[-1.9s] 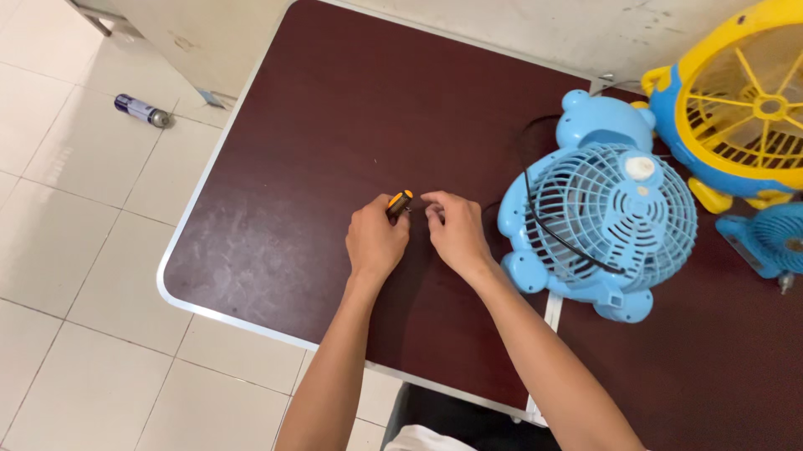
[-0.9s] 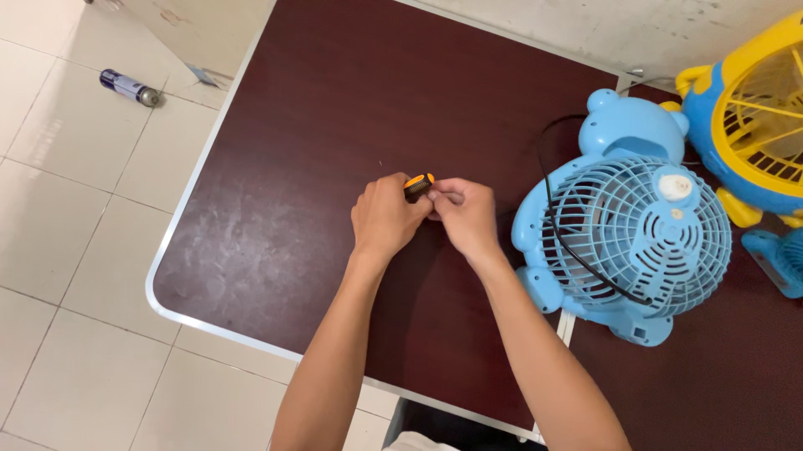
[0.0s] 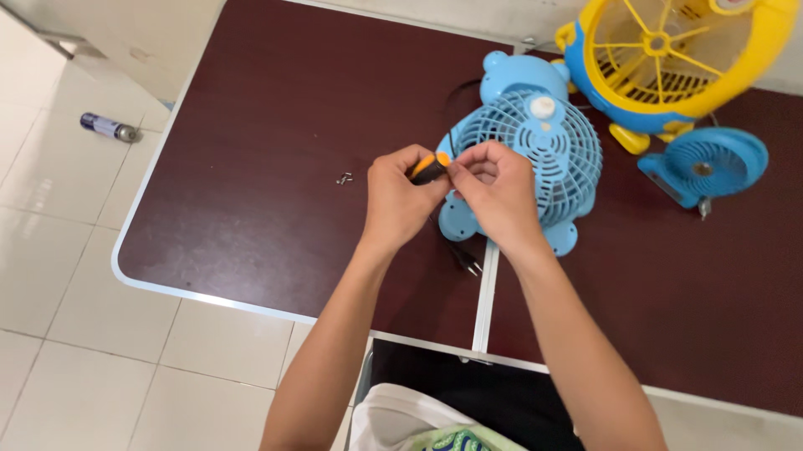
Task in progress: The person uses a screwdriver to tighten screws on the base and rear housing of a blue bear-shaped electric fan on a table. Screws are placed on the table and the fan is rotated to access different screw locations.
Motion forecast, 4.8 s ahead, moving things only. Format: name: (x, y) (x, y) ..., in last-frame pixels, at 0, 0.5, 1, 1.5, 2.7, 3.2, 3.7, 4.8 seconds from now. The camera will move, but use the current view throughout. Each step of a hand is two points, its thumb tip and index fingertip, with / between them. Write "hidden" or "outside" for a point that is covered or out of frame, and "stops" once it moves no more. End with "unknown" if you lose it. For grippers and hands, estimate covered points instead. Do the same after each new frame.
orange and black screwdriver: (427, 169) (465, 210) (466, 226) (467, 224) (482, 204) (483, 208) (483, 218) (488, 219)
left hand: (448, 173)/(440, 175) (475, 223)/(476, 207) (472, 233)/(477, 219) (472, 234)/(477, 215) (488, 220)/(487, 188) (483, 226)/(489, 195) (484, 232)/(485, 206) (488, 234)/(490, 212)
right hand: (451, 166)/(456, 165) (486, 229)/(485, 218) (486, 246)/(483, 237) (489, 246)/(484, 235) (504, 210)/(498, 184) (493, 211)/(483, 192) (495, 220)/(482, 203) (493, 220)/(485, 208)

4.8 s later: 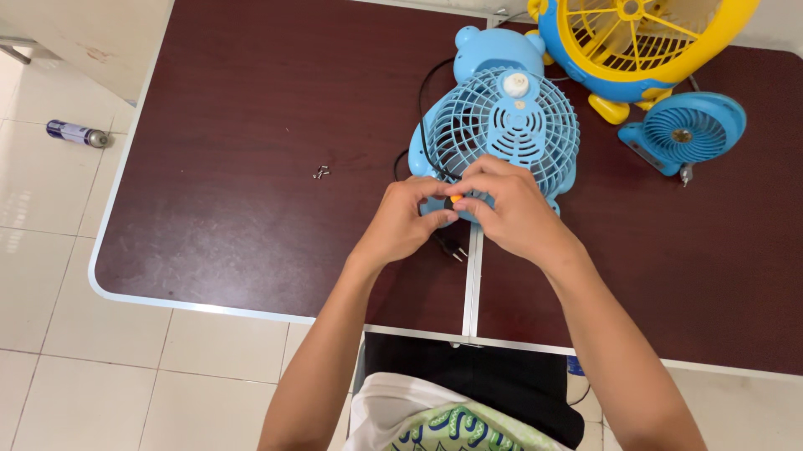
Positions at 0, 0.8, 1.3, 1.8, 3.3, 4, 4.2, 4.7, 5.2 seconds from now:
right hand: (457, 202)/(448, 191) (459, 202)/(444, 185) (446, 207)/(465, 195) (460, 205)/(450, 193) (449, 204)/(461, 193) (454, 201)/(460, 190) (448, 203)/(465, 194) (460, 201)/(457, 187) (454, 205)/(456, 190)

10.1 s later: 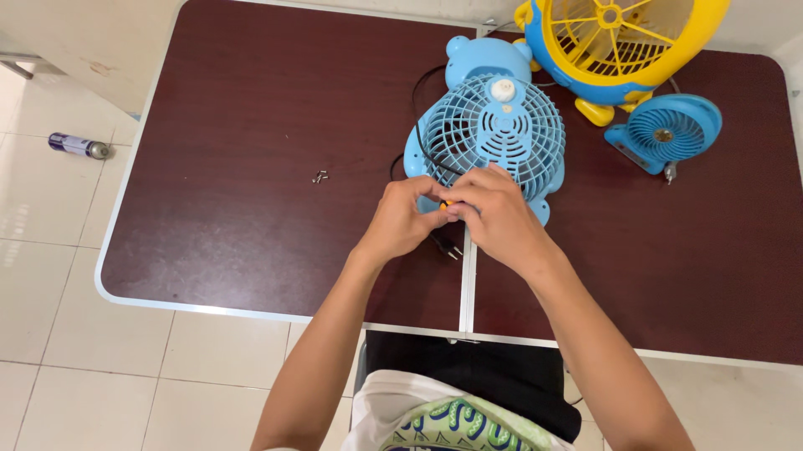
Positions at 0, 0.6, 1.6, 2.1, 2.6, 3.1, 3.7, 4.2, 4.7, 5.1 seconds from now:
right hand: (452, 208)/(442, 199) (445, 206)/(456, 200) (454, 211)/(444, 194) (444, 204)/(456, 204) (454, 210)/(442, 194) (439, 204)/(460, 201) (439, 202)/(458, 202) (450, 207)/(438, 192) (439, 204)/(460, 199) (449, 206)/(447, 195)

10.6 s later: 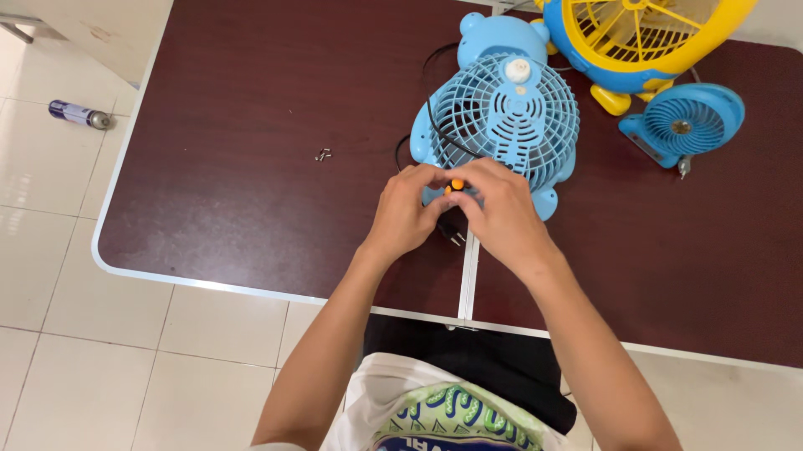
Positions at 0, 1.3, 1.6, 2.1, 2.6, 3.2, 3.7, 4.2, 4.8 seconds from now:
orange and black screwdriver: (453, 188) (462, 188) (464, 188) (443, 160) (473, 174) (467, 176) (471, 176) (474, 175) (463, 136)
left hand: (452, 198)/(448, 179) (452, 202)/(454, 188) (449, 204)/(453, 186) (443, 175)/(445, 165) (471, 185)/(476, 168) (477, 183)/(480, 158) (476, 185)/(485, 142) (475, 185)/(488, 143) (463, 150)/(476, 99)
right hand: (454, 195)/(448, 179) (455, 190)/(464, 180) (451, 188)/(468, 188) (507, 169)/(524, 147) (481, 196)/(553, 140) (491, 201)/(549, 141) (507, 214)/(547, 141) (536, 212)/(542, 147) (517, 169)/(535, 135)

